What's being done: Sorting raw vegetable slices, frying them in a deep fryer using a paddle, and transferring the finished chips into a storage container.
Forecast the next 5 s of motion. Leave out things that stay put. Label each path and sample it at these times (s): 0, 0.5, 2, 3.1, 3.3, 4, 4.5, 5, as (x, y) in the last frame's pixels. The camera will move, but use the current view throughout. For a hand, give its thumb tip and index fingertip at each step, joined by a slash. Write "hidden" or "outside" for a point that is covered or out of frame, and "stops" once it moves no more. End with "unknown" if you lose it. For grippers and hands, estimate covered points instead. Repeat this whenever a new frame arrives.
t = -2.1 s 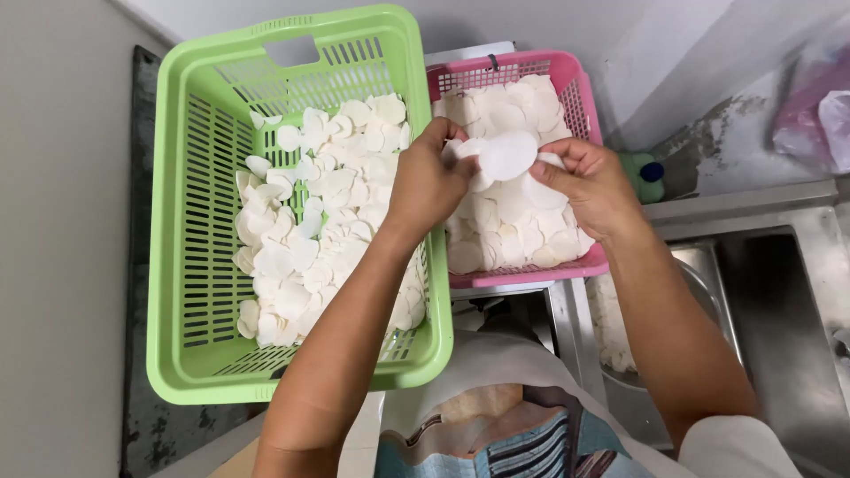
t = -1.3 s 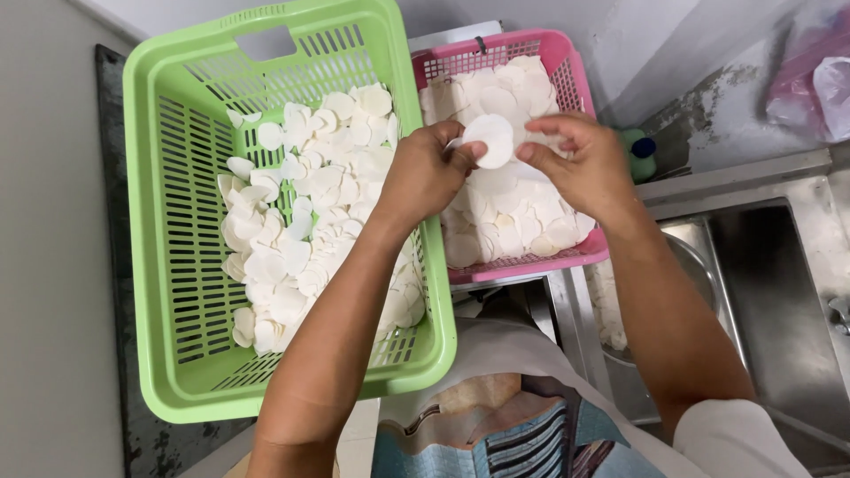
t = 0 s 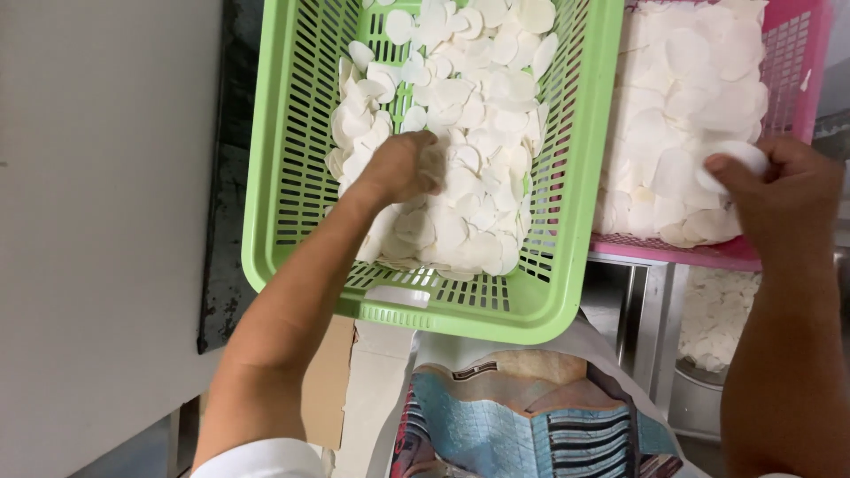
bunch of white vegetable slices: hidden (461, 176) (648, 101) (697, 134) (690, 127) (666, 49) (691, 82) (700, 32)
left hand: (435, 190)/(438, 139) (443, 194)/(442, 173) (663, 161)/(675, 76) (710, 164)/(722, 98) (714, 154)/(722, 86) (692, 79)/(665, 12) (745, 79)/(720, 40) (721, 57)/(703, 9)
right hand: (712, 161)/(732, 164) (711, 196)/(735, 162) (663, 120)/(705, 79) (761, 124)/(768, 111) (714, 144)/(730, 128) (709, 156)/(707, 145) (707, 154)/(736, 131) (720, 161)/(744, 148)

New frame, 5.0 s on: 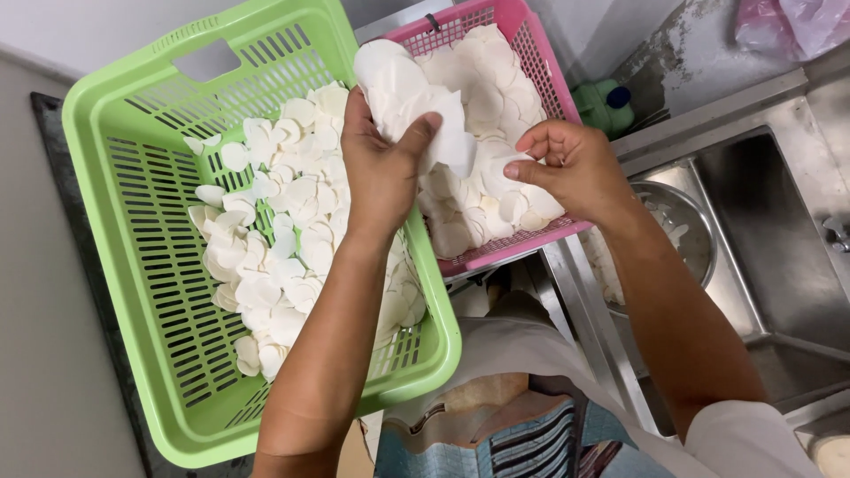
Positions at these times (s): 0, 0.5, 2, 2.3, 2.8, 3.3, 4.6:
bunch of white vegetable slices: (409, 104) (419, 122) (430, 126) (417, 124) (412, 126) (433, 129) (424, 129)
left hand: (434, 114)/(402, 88) (442, 133)/(408, 96) (470, 150)/(435, 112) (442, 134)/(424, 116) (428, 141)/(415, 115) (465, 147)/(438, 116) (467, 157)/(430, 124)
right hand: (506, 169)/(517, 152) (607, 165)/(620, 185) (480, 177)/(496, 142) (488, 163)/(492, 136) (490, 142)/(497, 141) (485, 143)/(484, 141) (497, 132)/(495, 154)

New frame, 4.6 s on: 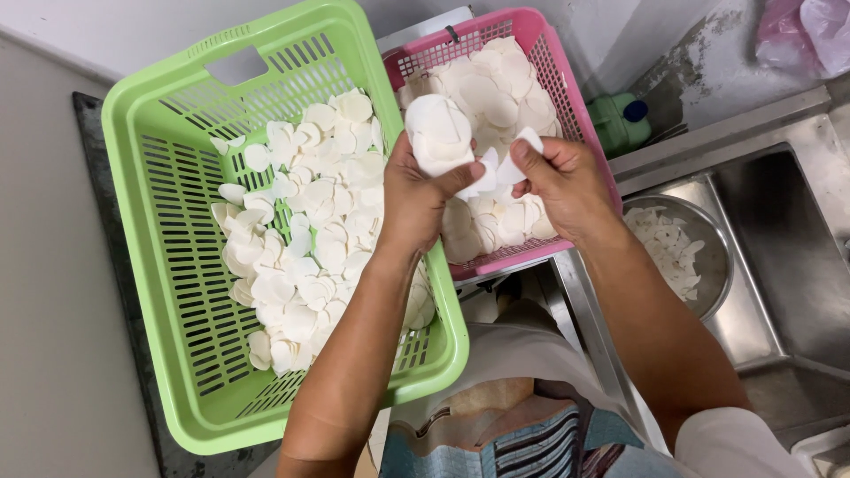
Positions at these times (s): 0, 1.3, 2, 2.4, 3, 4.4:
bunch of white vegetable slices: (441, 137) (478, 153) (458, 163) (483, 168) (468, 163) (452, 146)
left hand: (482, 165)/(448, 133) (492, 166)/(480, 130) (475, 178)/(467, 158) (485, 189)/(489, 170) (495, 189)/(473, 155) (482, 161)/(461, 138)
right hand: (512, 142)/(509, 164) (653, 211)/(662, 210) (497, 161)/(515, 133) (497, 160)/(504, 137) (501, 174)/(503, 174) (498, 173)/(504, 160)

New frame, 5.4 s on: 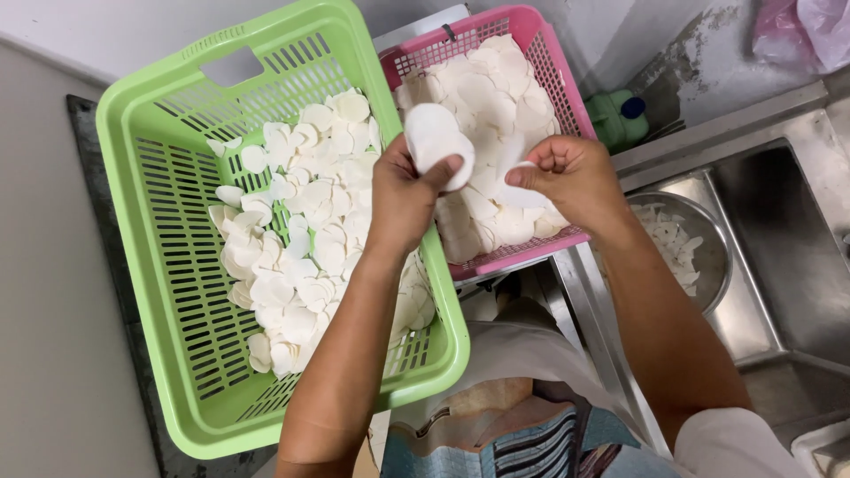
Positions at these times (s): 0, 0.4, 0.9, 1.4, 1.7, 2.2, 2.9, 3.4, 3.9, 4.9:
bunch of white vegetable slices: (438, 143) (472, 160) (451, 153) (430, 139) (467, 168) (441, 157) hidden hidden hidden hidden
left hand: (458, 155)/(443, 137) (497, 184)/(475, 148) (456, 155)/(452, 144) (435, 139)/(446, 138) (482, 175)/(468, 169) (451, 156)/(448, 155) (351, 205)/(353, 201) (342, 218)/(326, 210) (327, 213)/(340, 207) (471, 194)/(468, 159)
right hand: (509, 176)/(523, 166) (499, 162)/(501, 164) (516, 157)/(519, 148) (485, 160)/(492, 141) (480, 156)/(483, 141) (494, 161)/(504, 142) (712, 222)/(708, 217) (536, 193)/(535, 181) (563, 237)/(567, 222) (515, 178)/(529, 169)

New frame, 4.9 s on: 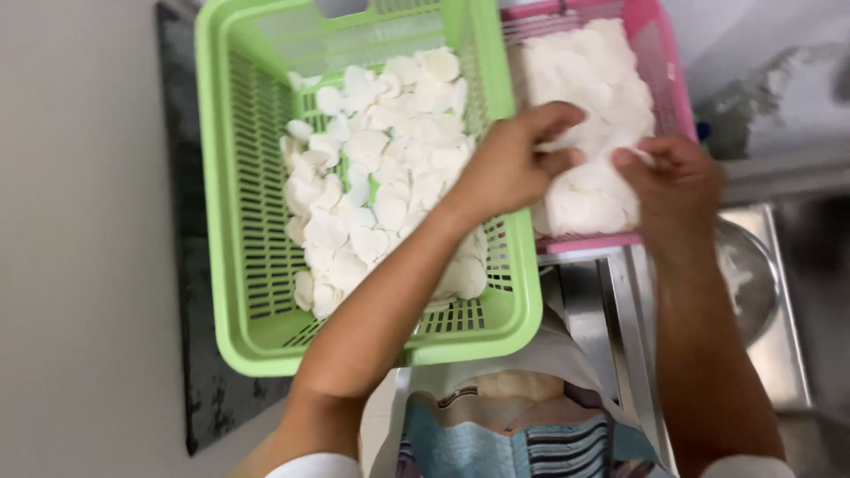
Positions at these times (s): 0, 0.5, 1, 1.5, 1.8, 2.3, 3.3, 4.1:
white vegetable slice: (604, 149) (642, 164) hidden hidden hidden hidden hidden hidden
bunch of white vegetable slices: hidden hidden (372, 140) (387, 114) (502, 139) (524, 121) (545, 104) (555, 88)
left hand: (581, 155)/(586, 119) (325, 170)/(319, 154) (388, 147)/(353, 146) (401, 129)/(376, 109) (497, 110)/(508, 123) (538, 125)/(521, 96) (573, 97)/(553, 87) (585, 98)/(570, 68)
right hand: (617, 154)/(636, 147) (632, 154)/(648, 161) (615, 202)/(627, 188) (581, 192)/(589, 175) (504, 145)/(527, 104) (591, 90)/(616, 78) (605, 69)/(627, 76) (584, 110)/(596, 79)

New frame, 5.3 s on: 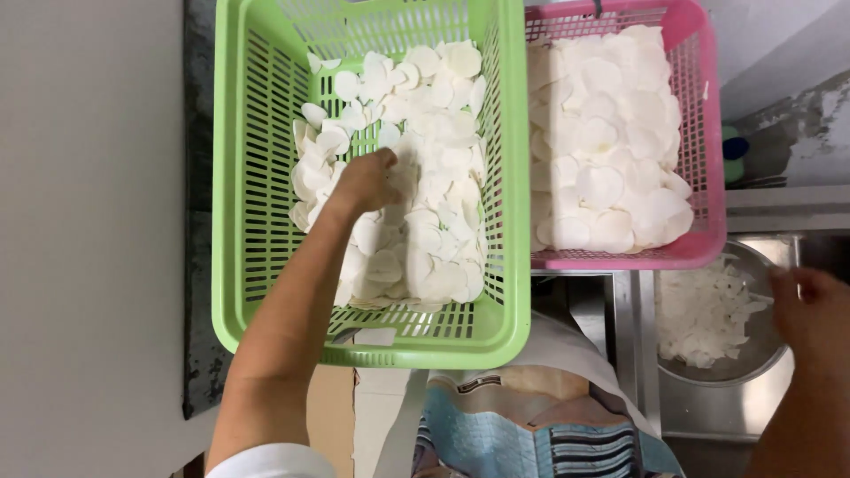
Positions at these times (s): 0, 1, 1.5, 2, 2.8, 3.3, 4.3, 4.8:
bunch of white vegetable slices: hidden (557, 134) (561, 83) (560, 72) (585, 75) (570, 71) (577, 57) (591, 67)
left hand: (395, 200)/(394, 162) (569, 147)/(587, 119) (588, 75)/(577, 77) (563, 89)/(569, 58) (604, 82)/(581, 41) (598, 73)/(578, 47) (604, 53)/(590, 42) (608, 79)/(596, 57)
right hand: (777, 267)/(788, 275) (581, 135)/(595, 96) (629, 62)/(634, 86) (614, 81)/(641, 55) (604, 96)/(624, 68) (593, 93)/(633, 65) (600, 100)/(606, 102) (639, 70)/(644, 62)

